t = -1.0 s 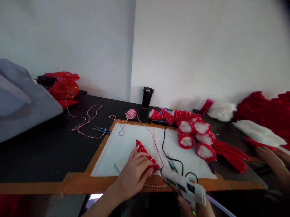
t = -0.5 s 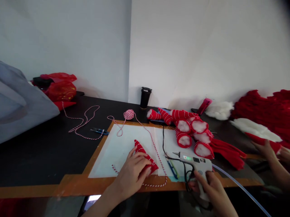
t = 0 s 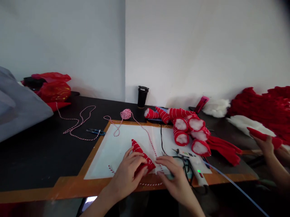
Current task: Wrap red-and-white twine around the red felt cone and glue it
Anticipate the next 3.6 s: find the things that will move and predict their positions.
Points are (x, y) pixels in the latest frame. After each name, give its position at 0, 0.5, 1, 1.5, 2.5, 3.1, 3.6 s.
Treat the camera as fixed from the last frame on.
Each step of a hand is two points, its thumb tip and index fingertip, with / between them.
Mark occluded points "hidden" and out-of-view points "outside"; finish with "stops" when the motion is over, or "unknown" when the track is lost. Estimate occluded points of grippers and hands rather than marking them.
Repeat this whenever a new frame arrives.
red felt cone wrapped in twine: (143, 157) (140, 158) (140, 158) (142, 158) (143, 161) (140, 161) (139, 162)
left hand: (144, 165)/(148, 166) (144, 163)/(146, 159) (148, 168)/(154, 169) (140, 167)/(145, 168) (140, 178)/(148, 171) (137, 168)/(139, 167) (129, 173)/(131, 172)
right hand: (160, 171)/(155, 163) (152, 168)/(147, 165) (152, 169)/(147, 166) (149, 168)/(147, 166) (149, 166)/(148, 166) (149, 166)/(147, 168) (144, 175)/(143, 171)

